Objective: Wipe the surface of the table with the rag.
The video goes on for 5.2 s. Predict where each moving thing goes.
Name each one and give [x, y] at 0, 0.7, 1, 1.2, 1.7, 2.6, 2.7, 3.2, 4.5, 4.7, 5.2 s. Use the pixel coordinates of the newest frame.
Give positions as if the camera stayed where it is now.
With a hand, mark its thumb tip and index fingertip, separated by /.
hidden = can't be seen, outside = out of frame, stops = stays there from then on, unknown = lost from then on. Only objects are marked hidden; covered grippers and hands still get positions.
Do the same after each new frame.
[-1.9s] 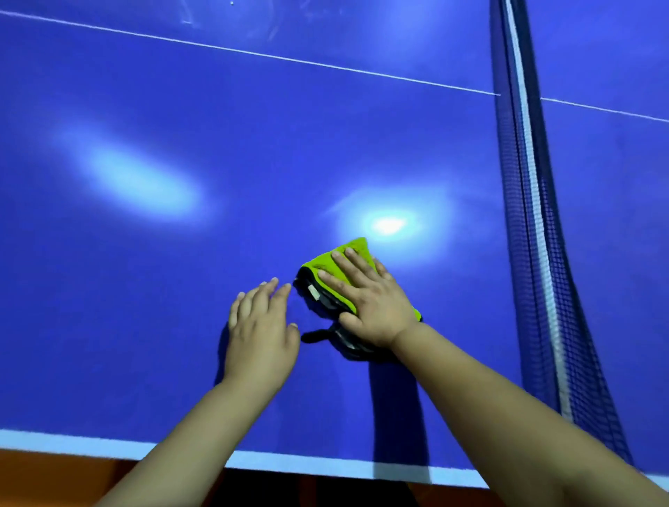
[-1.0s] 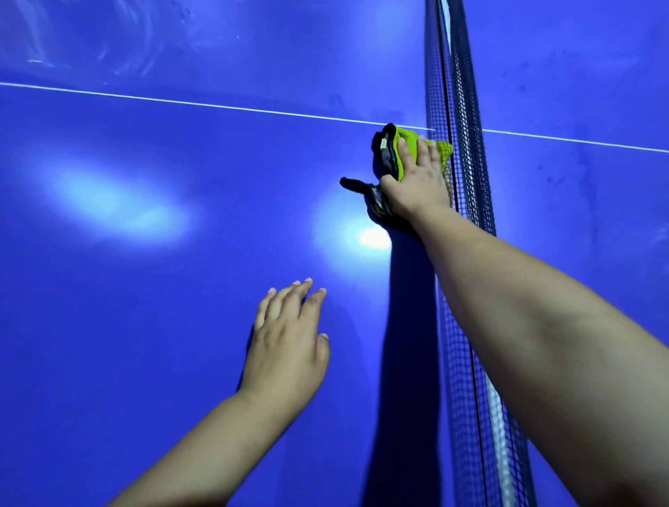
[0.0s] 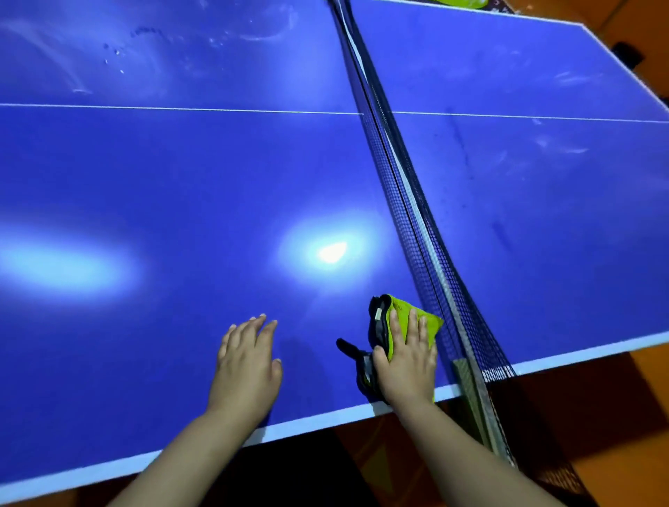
yellow-green and gray rag: [399, 345] [432, 455] outside outside outside [532, 329] [530, 328] [513, 342] [426, 184] [407, 153] [403, 125]
left hand: [269, 378]/[267, 337] [433, 431]/[415, 381] outside outside outside [501, 340]/[472, 333] [498, 340]/[468, 327] [495, 362]/[470, 338] [436, 236]/[427, 215] [414, 227]/[404, 214] [415, 229]/[407, 211]
right hand: [375, 349]/[394, 311] outside/[416, 425] outside outside outside [531, 333]/[506, 318] [533, 346]/[502, 327] [519, 375]/[484, 357] [417, 189]/[393, 180] [392, 158]/[380, 144] [394, 124]/[383, 110]

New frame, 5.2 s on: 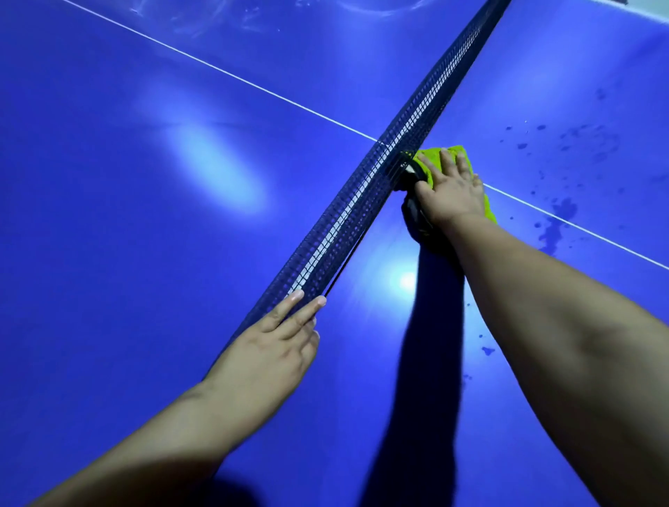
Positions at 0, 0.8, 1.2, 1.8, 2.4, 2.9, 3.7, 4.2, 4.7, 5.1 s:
yellow-green and gray rag: [441, 197] outside outside [437, 494] [484, 223] [558, 245] outside outside outside [603, 431]
left hand: [282, 367]/[297, 330] outside outside outside/[346, 454] [427, 416]/[443, 329] [431, 421]/[446, 333] outside outside outside outside/[574, 479]
right hand: [422, 187]/[423, 159] outside/[290, 456] outside [411, 503]/[390, 425] [457, 220]/[459, 185] [542, 242]/[540, 206] outside outside outside [571, 428]/[569, 368]

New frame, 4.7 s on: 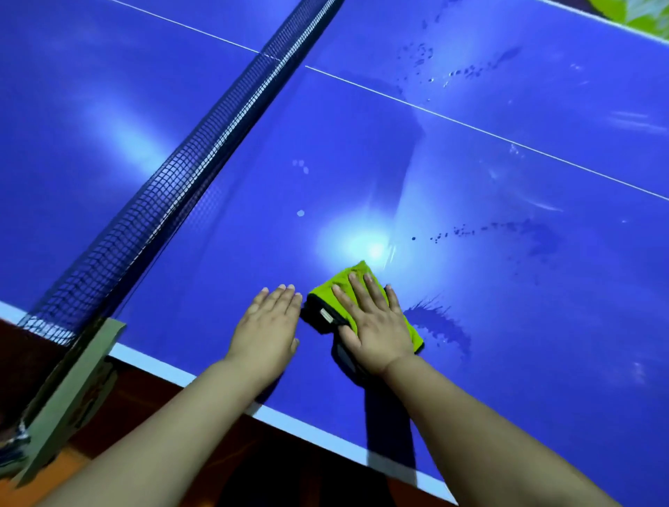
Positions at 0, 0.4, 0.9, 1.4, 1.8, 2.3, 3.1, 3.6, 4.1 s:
yellow-green and gray rag: [362, 318] [400, 192] [416, 118] [428, 174] [419, 266] [386, 417] [450, 254] [457, 150] [466, 149]
left hand: [303, 324]/[303, 276] [377, 246]/[369, 196] [375, 239]/[382, 187] [380, 243]/[381, 187] [353, 289]/[347, 251] [315, 412]/[307, 361] [415, 287]/[411, 243] [424, 261]/[426, 206] [428, 270]/[426, 209]
right hand: [342, 327]/[337, 287] [382, 192]/[382, 163] [406, 115]/[404, 93] [411, 174]/[411, 146] [399, 268]/[401, 233] [364, 440]/[366, 382] [431, 241]/[451, 211] [441, 146]/[452, 122] [453, 149]/[457, 124]

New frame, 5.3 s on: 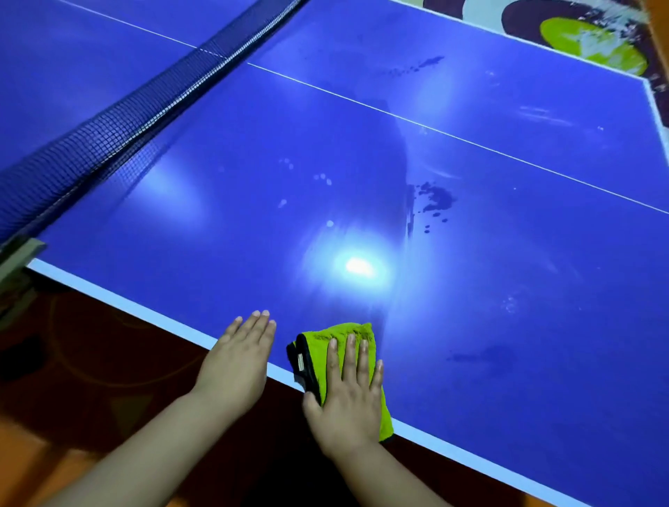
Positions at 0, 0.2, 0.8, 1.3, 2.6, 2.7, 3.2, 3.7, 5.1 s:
yellow-green and gray rag: [341, 381] [343, 372] [398, 202] [402, 128] [420, 336] [411, 371] [426, 337] [441, 208] [474, 258]
left hand: [250, 383]/[261, 338] [264, 374]/[275, 327] [374, 230]/[364, 189] [377, 224]/[370, 180] [315, 332]/[323, 286] [308, 358]/[316, 306] [351, 358]/[360, 308] [423, 239]/[415, 193] [427, 252]/[417, 215]
right hand: [304, 399]/[331, 350] [306, 369]/[321, 329] [378, 186]/[388, 165] [390, 123]/[394, 106] [394, 333]/[403, 295] [386, 369]/[396, 330] [403, 317]/[416, 284] [424, 197]/[436, 174] [457, 252]/[461, 223]

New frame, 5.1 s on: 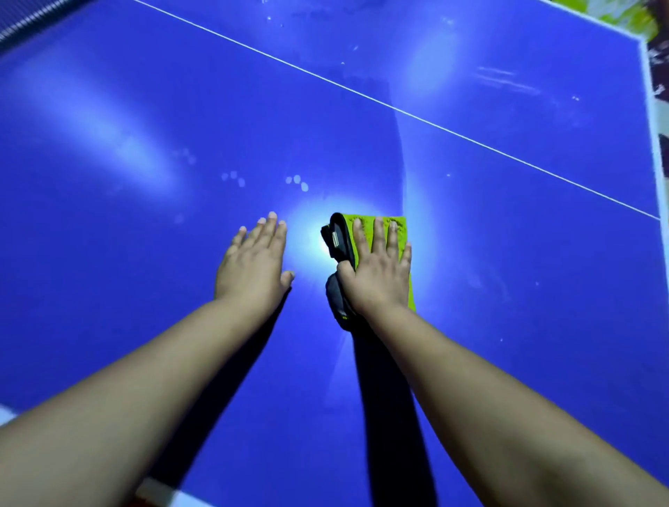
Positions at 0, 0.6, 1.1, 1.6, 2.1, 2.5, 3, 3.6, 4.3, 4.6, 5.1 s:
yellow-green and gray rag: [369, 270] outside [363, 394] [408, 198] [403, 124] [420, 175] [427, 335] outside [458, 302] [462, 207] [436, 141]
left hand: [293, 264]/[280, 211] [212, 432]/[202, 365] [301, 352]/[297, 297] [374, 275]/[369, 204] [367, 267]/[372, 204] [370, 282]/[370, 210] [365, 336]/[361, 282] [349, 494]/[331, 417] [426, 339]/[412, 275] [437, 307]/[430, 233] [425, 292]/[430, 231]
right hand: [345, 262]/[359, 220] outside/[304, 440] [339, 365]/[369, 318] [389, 185]/[406, 155] [389, 115]/[397, 91] [403, 172]/[411, 141] [402, 324]/[423, 279] outside/[390, 501] [437, 279]/[461, 243] [445, 195]/[464, 167] [426, 133]/[430, 109]

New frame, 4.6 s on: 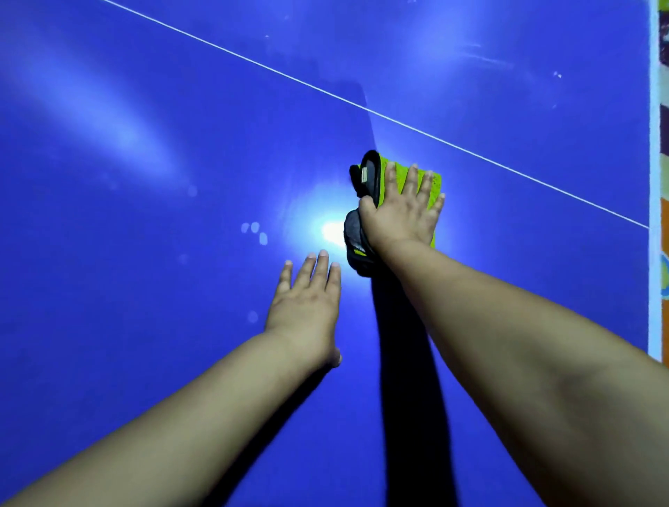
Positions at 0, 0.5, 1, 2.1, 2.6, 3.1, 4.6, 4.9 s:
yellow-green and gray rag: [393, 213] [374, 130] [452, 194] outside [442, 453] [480, 222] outside outside
left hand: [340, 344]/[334, 250] [329, 323]/[338, 247] [334, 344]/[338, 255] outside [369, 483]/[355, 399] [444, 362]/[432, 273] outside outside
right hand: [370, 199]/[396, 164] [357, 120]/[365, 90] [433, 183]/[444, 147] outside [413, 428]/[438, 367] [465, 207]/[482, 173] outside outside

